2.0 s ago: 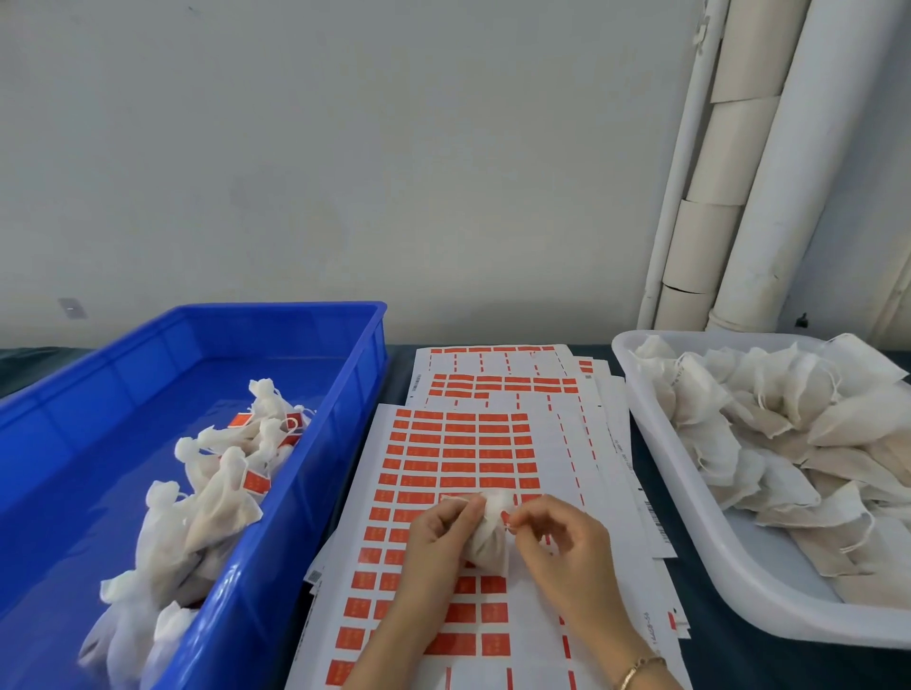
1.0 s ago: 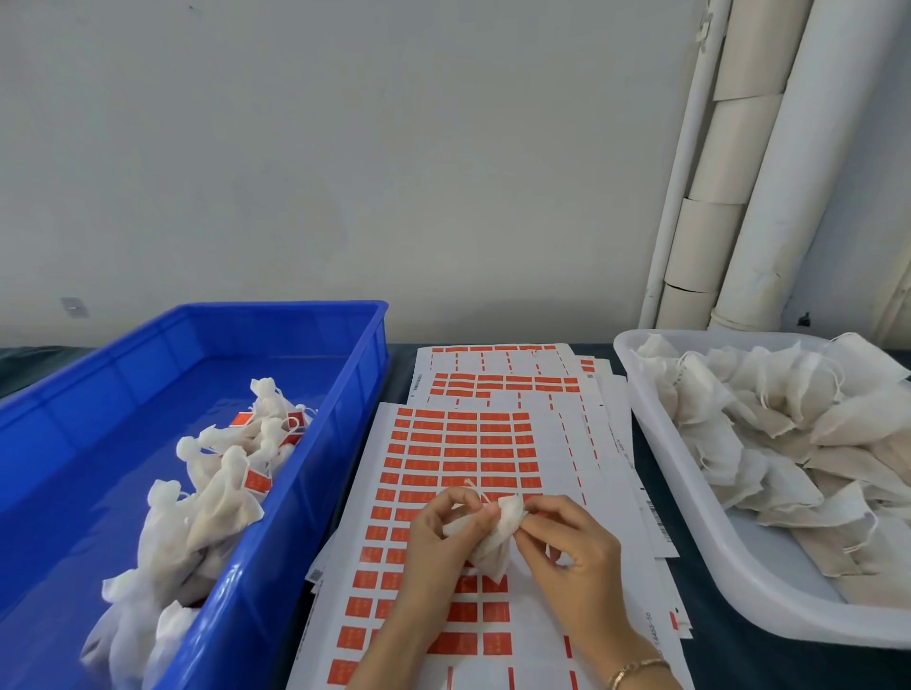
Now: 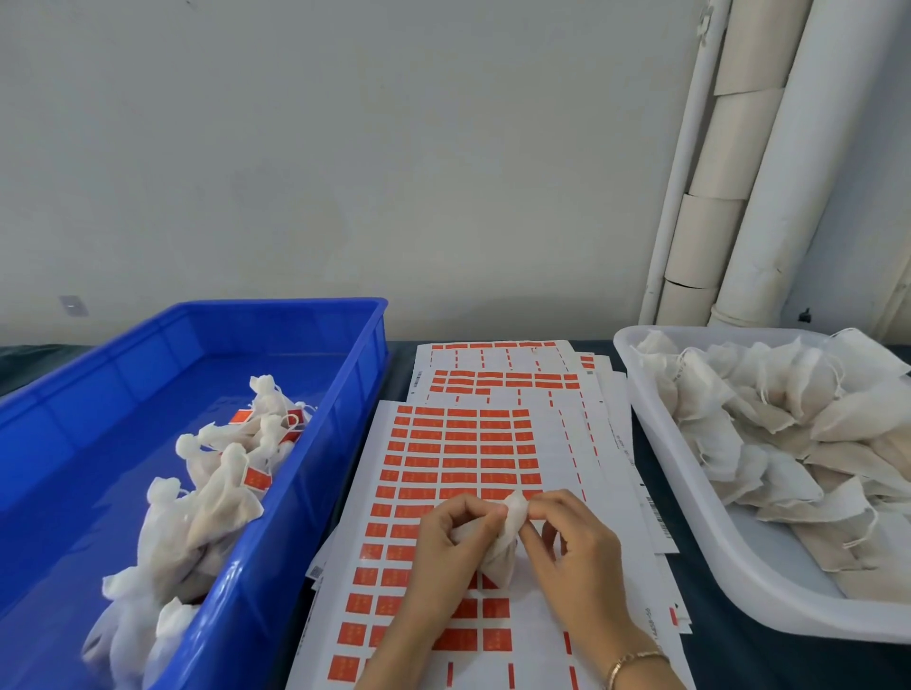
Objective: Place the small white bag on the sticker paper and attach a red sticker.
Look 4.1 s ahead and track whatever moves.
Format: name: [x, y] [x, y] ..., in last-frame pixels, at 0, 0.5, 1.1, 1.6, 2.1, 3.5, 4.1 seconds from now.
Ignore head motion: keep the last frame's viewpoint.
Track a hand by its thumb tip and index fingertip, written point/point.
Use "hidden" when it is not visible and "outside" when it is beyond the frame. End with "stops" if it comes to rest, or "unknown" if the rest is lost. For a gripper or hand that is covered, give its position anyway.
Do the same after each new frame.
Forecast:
small white drawstring bag: [503, 541] [499, 541] [494, 563] [487, 553] [482, 526] [482, 514] [491, 515]
sheet of red stickers: [478, 545] [478, 545] [478, 545] [478, 545] [488, 522] [489, 513] [487, 510]
left hand: [506, 509]/[511, 519] [497, 497]/[496, 506] [508, 511]/[508, 518] [479, 493]/[495, 486] [506, 497]/[524, 487] [531, 510]/[530, 490] [532, 515]/[533, 500]
right hand: [508, 529]/[513, 508] [537, 496]/[540, 495] [538, 498]/[541, 491] [567, 500]/[593, 466] [558, 491]/[595, 472] [543, 501]/[543, 477] [545, 498]/[549, 476]

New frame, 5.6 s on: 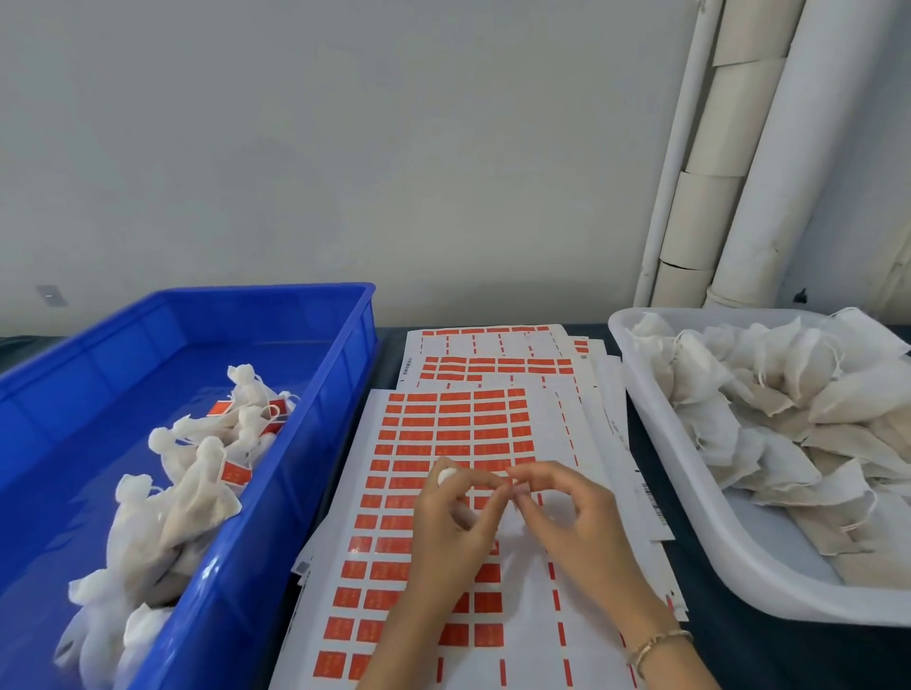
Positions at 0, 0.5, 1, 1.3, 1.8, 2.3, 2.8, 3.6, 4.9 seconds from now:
small white drawstring bag: [458, 505] [469, 516] [479, 528] [481, 531] [490, 533] [486, 529] [484, 530] [482, 529] [479, 548]
red sticker: [515, 485] [546, 485] [524, 495] [543, 483] [553, 482] [537, 495] [535, 495] [523, 487] [517, 497]
right hand: [505, 495]/[504, 478] [526, 474]/[516, 471] [521, 478]/[492, 505] [552, 459]/[517, 484] [552, 466]/[549, 474] [527, 487]/[528, 483] [527, 488]/[529, 487] [533, 487]/[533, 463] [523, 509]/[518, 486]

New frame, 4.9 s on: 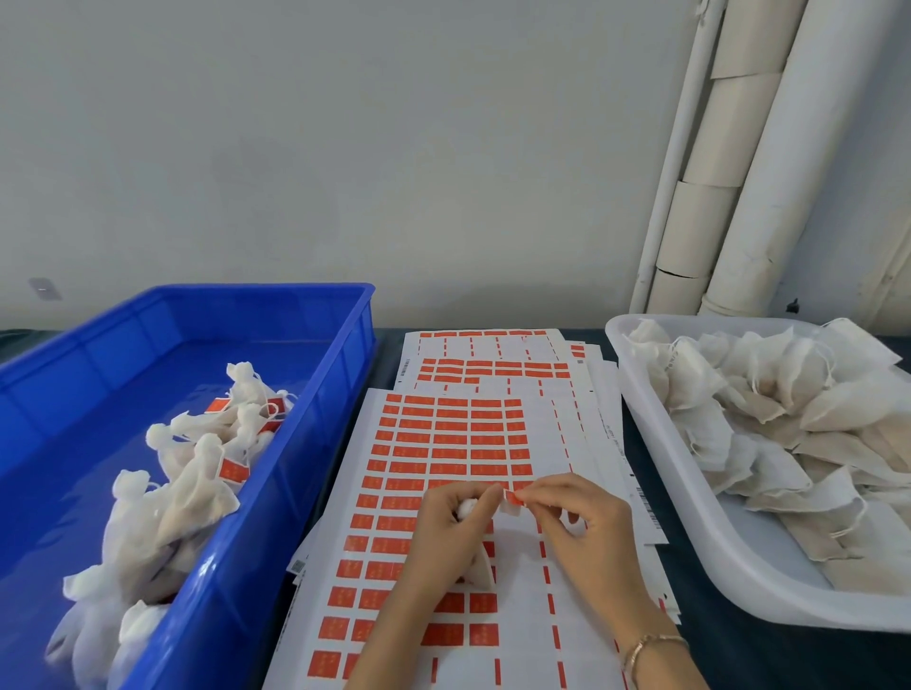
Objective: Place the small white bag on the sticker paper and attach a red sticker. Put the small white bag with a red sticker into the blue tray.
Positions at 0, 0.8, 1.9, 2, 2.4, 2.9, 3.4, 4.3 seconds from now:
small white drawstring bag: [475, 548] [477, 546] [471, 479] [421, 461] [86, 459] [63, 565] [77, 561] [77, 561]
small white drawstring bag: [816, 494] [816, 494] [816, 494] [816, 494] [816, 494] [816, 494] [816, 494] [878, 509]
red sticker: [514, 498] [513, 503] hidden hidden hidden hidden [89, 553] [89, 553]
left hand: [501, 484]/[518, 502] [509, 494]/[522, 498] [475, 469]/[478, 453] [421, 458]/[423, 436] [52, 441]/[48, 464] [33, 570]/[26, 584] [370, 408]/[390, 409] [838, 508]/[826, 500]
right hand: [519, 511]/[515, 488] [520, 495]/[521, 479] [467, 495]/[465, 460] [412, 484]/[408, 447] [82, 441]/[81, 439] [65, 534]/[59, 531] [374, 419]/[355, 401] [879, 520]/[837, 474]

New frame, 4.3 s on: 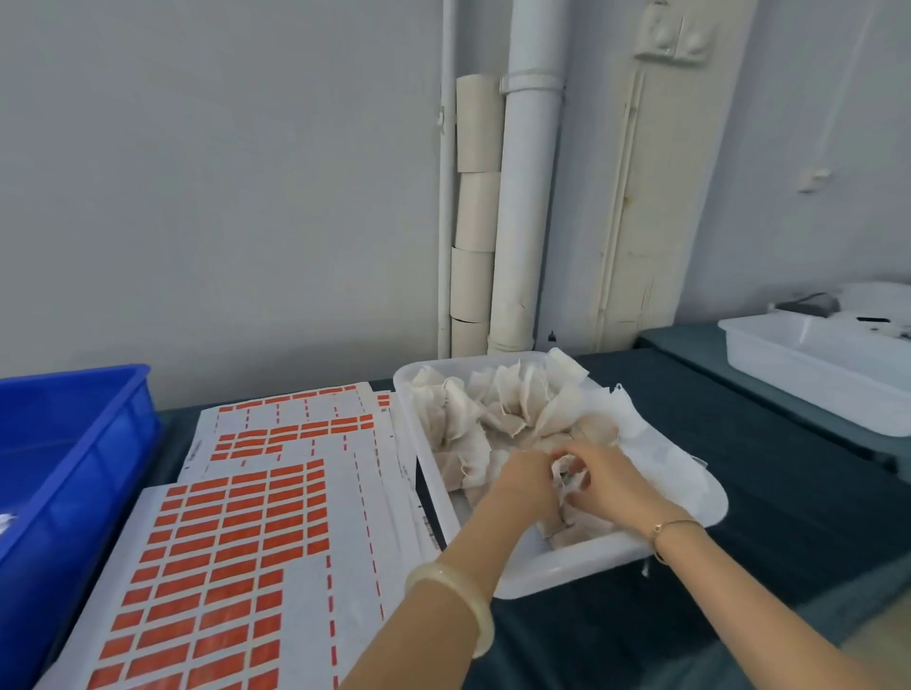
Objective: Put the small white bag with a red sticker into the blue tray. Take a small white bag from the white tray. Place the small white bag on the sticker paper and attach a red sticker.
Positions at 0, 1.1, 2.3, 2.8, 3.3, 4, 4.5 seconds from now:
small white drawstring bag: [568, 487] [300, 535] [257, 599] [254, 607] [257, 612] [254, 615] [288, 601]
left hand: [548, 493]/[544, 488] [322, 504]/[317, 483] [273, 545]/[268, 549] [276, 541]/[267, 545] [269, 555]/[257, 557] [265, 540]/[267, 549] [283, 558]/[302, 563]
right hand: [570, 494]/[543, 467] [325, 487]/[308, 481] [282, 560]/[279, 542] [279, 564]/[275, 556] [292, 551]/[292, 542] [308, 538]/[311, 530] [360, 502]/[360, 502]

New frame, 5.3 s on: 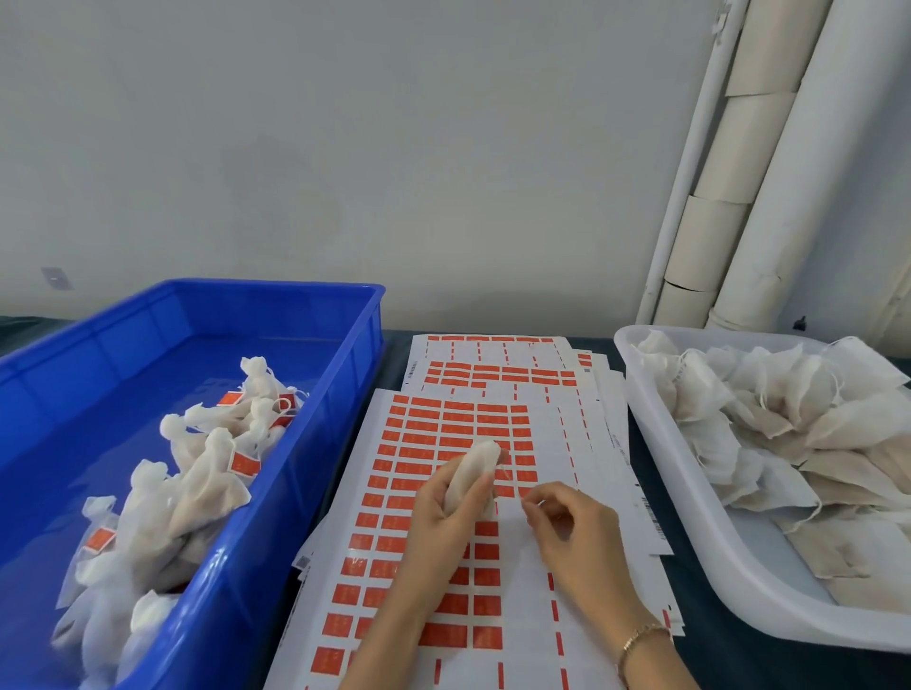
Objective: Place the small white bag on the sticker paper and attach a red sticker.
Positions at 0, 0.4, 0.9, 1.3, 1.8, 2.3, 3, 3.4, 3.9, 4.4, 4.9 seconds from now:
small white drawstring bag: [473, 479] [493, 492] [494, 492] [499, 506] [505, 513] [496, 516] [503, 515] [501, 518] [504, 519] [502, 514] [511, 526]
left hand: [498, 476]/[494, 449] [505, 498]/[515, 461] [493, 481]/[513, 479] [499, 479]/[519, 483] [506, 487]/[512, 487] [497, 479]/[506, 488] [508, 479]/[520, 489] [509, 492]/[504, 489] [509, 491]/[519, 490] [503, 482]/[511, 480] [538, 495]/[537, 483]
right hand: [514, 506]/[518, 498] [502, 506]/[498, 504] [529, 485]/[515, 485] [507, 501]/[506, 482] [522, 495]/[523, 481] [518, 507]/[512, 505] [511, 504]/[509, 489] [515, 514]/[523, 492] [513, 512]/[522, 491] [520, 494]/[524, 492] [527, 490]/[528, 488]

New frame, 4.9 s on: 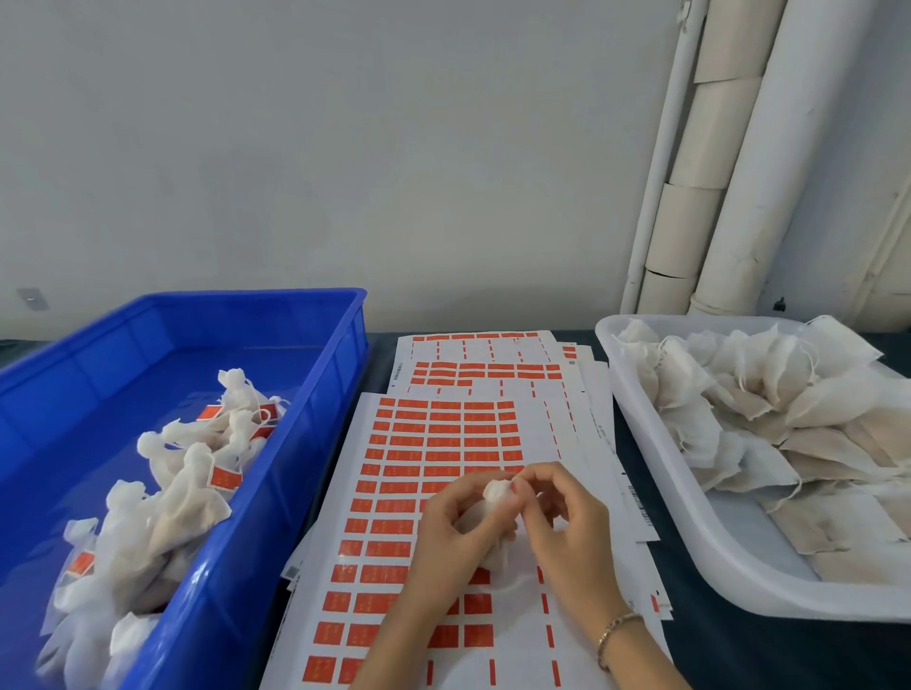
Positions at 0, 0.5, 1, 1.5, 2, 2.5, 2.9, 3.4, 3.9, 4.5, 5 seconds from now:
small white drawstring bag: [497, 522] [490, 524] [483, 536] [483, 497] [481, 501] [481, 503] [466, 477] [470, 468] hidden hidden hidden
sheet of red stickers: [463, 536] [463, 536] [463, 536] [463, 536] [453, 527] [455, 514] stops
left hand: [522, 490]/[521, 478] [512, 495]/[510, 489] [490, 482]/[501, 473] [476, 448]/[493, 436] [474, 451]/[492, 444] [479, 452]/[500, 448] [523, 480]/[514, 452] [524, 483]/[515, 450] [516, 478]/[511, 453] [522, 478]/[522, 451] [518, 480]/[519, 459]
right hand: [512, 485]/[512, 484] [536, 475]/[540, 468] [542, 463]/[537, 451] [553, 469]/[568, 437] [557, 454]/[574, 438] [510, 473]/[528, 445] [538, 465]/[530, 452] [533, 478]/[524, 456] [531, 478]/[525, 462] stops

